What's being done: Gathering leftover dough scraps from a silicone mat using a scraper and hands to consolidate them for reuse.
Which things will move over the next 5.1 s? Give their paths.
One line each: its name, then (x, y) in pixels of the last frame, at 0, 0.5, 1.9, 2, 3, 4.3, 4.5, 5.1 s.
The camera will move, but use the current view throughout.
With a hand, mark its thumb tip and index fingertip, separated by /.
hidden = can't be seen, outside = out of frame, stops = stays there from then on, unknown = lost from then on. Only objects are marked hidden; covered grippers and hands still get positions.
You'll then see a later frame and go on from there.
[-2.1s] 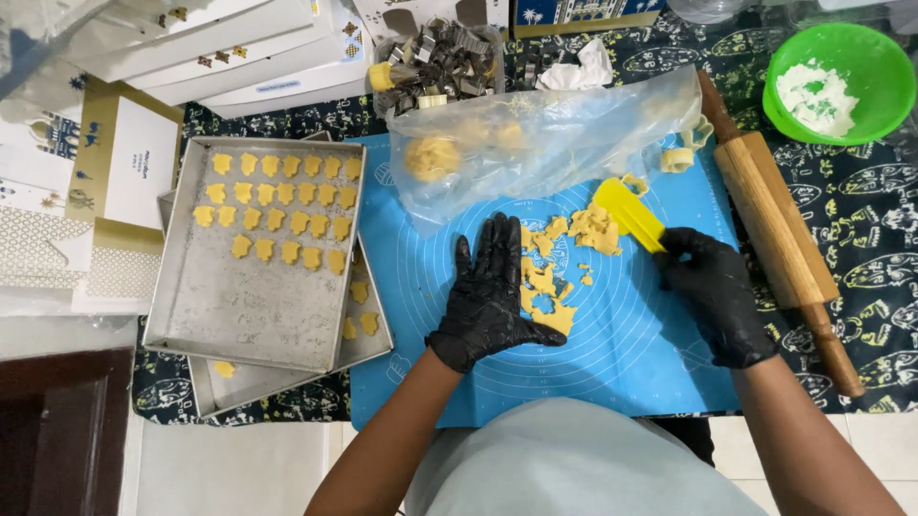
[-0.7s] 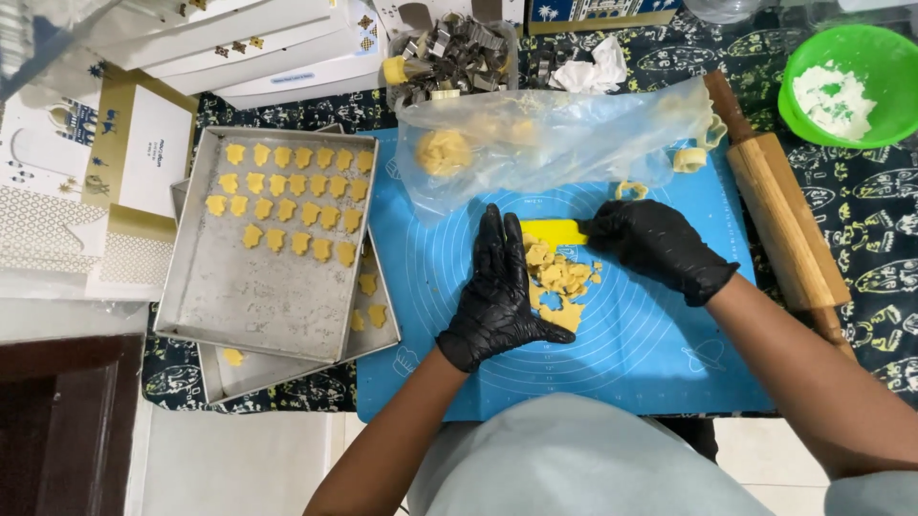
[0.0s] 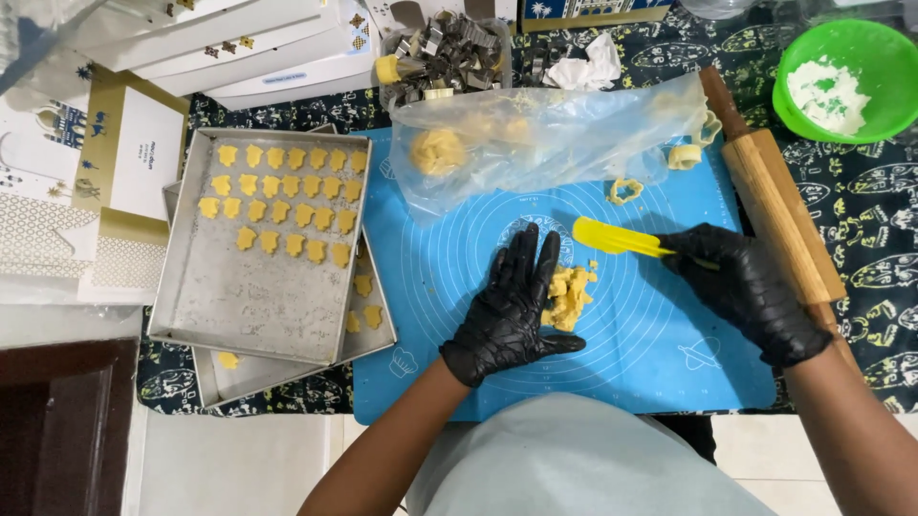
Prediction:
yellow plastic scraper: (634, 242) (601, 284) (665, 246) (665, 246) (665, 246) (611, 248) (602, 274) (597, 236)
yellow dough scraps: (568, 295) (561, 302) hidden hidden (522, 235) (524, 226) (513, 222) (523, 223)
clear plastic sheet: (542, 140) (542, 140) (542, 140) (542, 140) (524, 145) (540, 144) stops
left hand: (585, 345)/(555, 240) (588, 347)/(534, 233) (505, 266)/(479, 214) (508, 268)/(486, 216) (499, 213)/(529, 181) (493, 209)/(525, 188) (479, 206)/(512, 187) (482, 211)/(529, 190)
right hand: (664, 264)/(657, 243) (637, 303)/(623, 275) (528, 303)/(536, 295) (553, 258)/(538, 251) (557, 183)/(548, 180) (608, 247)/(602, 222) (598, 277)/(586, 249) (585, 237)/(587, 207)

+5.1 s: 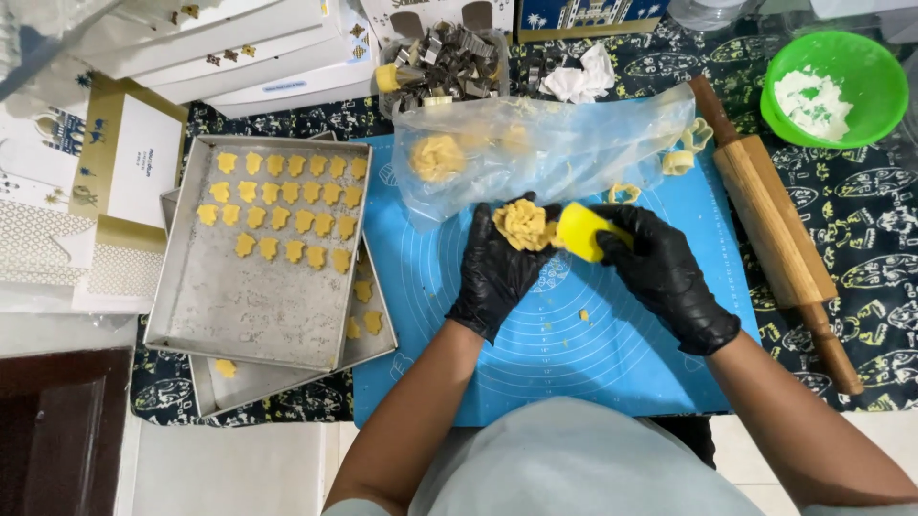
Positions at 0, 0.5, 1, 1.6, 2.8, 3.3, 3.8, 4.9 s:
yellow plastic scraper: (598, 236) (552, 246) (626, 233) (615, 232) stops
yellow dough scraps: (524, 225) (526, 219) (517, 227) (534, 237) (498, 222) (505, 220) (519, 240) (573, 278)
small yellow dough lump: (515, 139) (515, 139) (515, 139) (515, 139) (515, 139) (527, 117) (535, 247) hidden
left hand: (482, 214)/(529, 193) (508, 215)/(544, 201) (483, 208)/(520, 194) (511, 215)/(547, 204) (509, 215)/(505, 179) (484, 208)/(508, 187) (495, 210)/(540, 204) (582, 233)/(573, 188)
right hand: (585, 238)/(587, 209) (532, 266)/(560, 247) (622, 247)/(617, 209) (550, 258)/(561, 240) (553, 163)/(524, 167) (514, 110)/(519, 98) (538, 255)/(531, 220) (579, 250)/(569, 213)

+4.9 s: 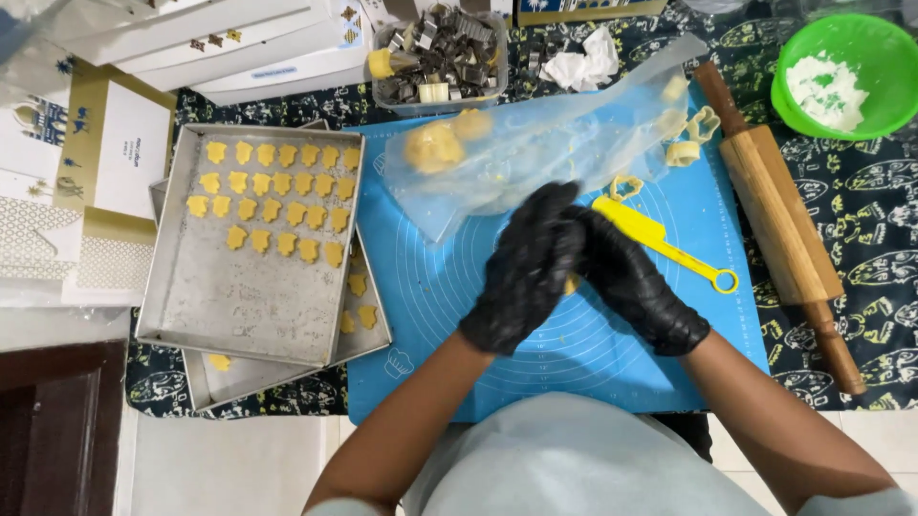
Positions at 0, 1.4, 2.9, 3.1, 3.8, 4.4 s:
yellow plastic scraper: (658, 242) (642, 227) (700, 262) stops
yellow dough scraps: (569, 284) hidden (526, 268) stops
clear plastic sheet: (542, 149) (542, 149) (542, 149) (542, 149) (532, 126) (560, 188)
left hand: (580, 233)/(572, 187) (626, 250)/(606, 224) (475, 215)/(487, 200) (427, 212)/(422, 195) (432, 146)/(404, 96) (432, 208)/(434, 225)
right hand: (578, 249)/(568, 211) (669, 208)/(659, 190) (478, 260)/(478, 193) (450, 289)/(429, 215) (566, 62)/(544, 15) (701, 257)/(670, 255)

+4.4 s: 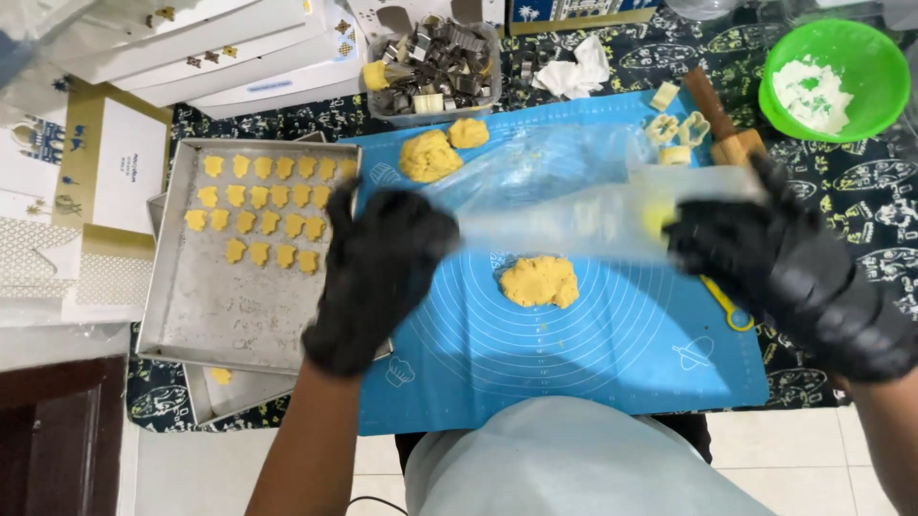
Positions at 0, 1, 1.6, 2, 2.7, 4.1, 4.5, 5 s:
clear plastic sheet: (559, 201) (557, 264) (554, 264) (556, 264) (547, 245) stops
wooden rolling pin: (749, 165) (749, 165) (749, 165) (749, 165) (762, 181) (557, 247) (557, 271) (560, 295)
cream plastic cookie cutter: (630, 187) (630, 187) (652, 181) (663, 177) stops
left hand: (432, 219)/(434, 236) (596, 285)/(579, 223) (592, 270)/(568, 216) (512, 247)/(517, 203) (538, 259)/(516, 199) (523, 207)/(511, 182) (532, 239)/(510, 229) (542, 300)/(524, 272)
right hand: (697, 260)/(667, 259) (674, 178)/(684, 177) (637, 195)/(649, 161) (659, 188)/(668, 161) (747, 233)/(774, 155) (523, 203)/(516, 155) (537, 253)/(529, 199) (559, 318)/(540, 270)

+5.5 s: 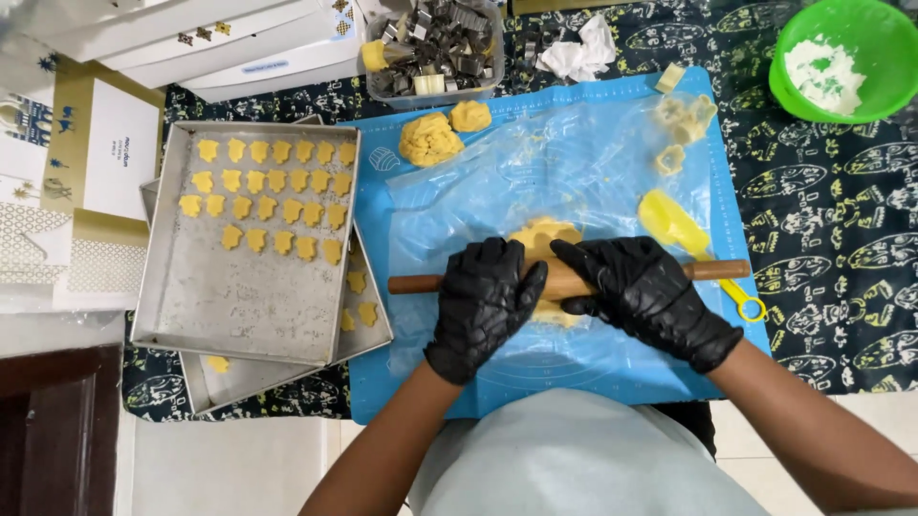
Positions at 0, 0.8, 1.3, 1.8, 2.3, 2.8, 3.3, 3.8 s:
wooden rolling pin: (565, 277) (565, 308) (567, 312) (565, 283) (567, 275) (567, 293) (564, 248) (566, 295)
left hand: (547, 277)/(516, 246) (527, 272)/(512, 294) (526, 273)/(511, 293) (525, 217)/(504, 219) (514, 204)/(496, 216) (514, 250)/(500, 242) (481, 160)/(472, 171) (500, 269)/(498, 291)
right hand: (562, 303)/(560, 247) (560, 334)/(567, 283) (560, 311)/(591, 280) (570, 251)/(568, 207) (570, 229)/(569, 186) (565, 267)/(556, 216) (572, 157)/(589, 110) (560, 277)/(557, 224)

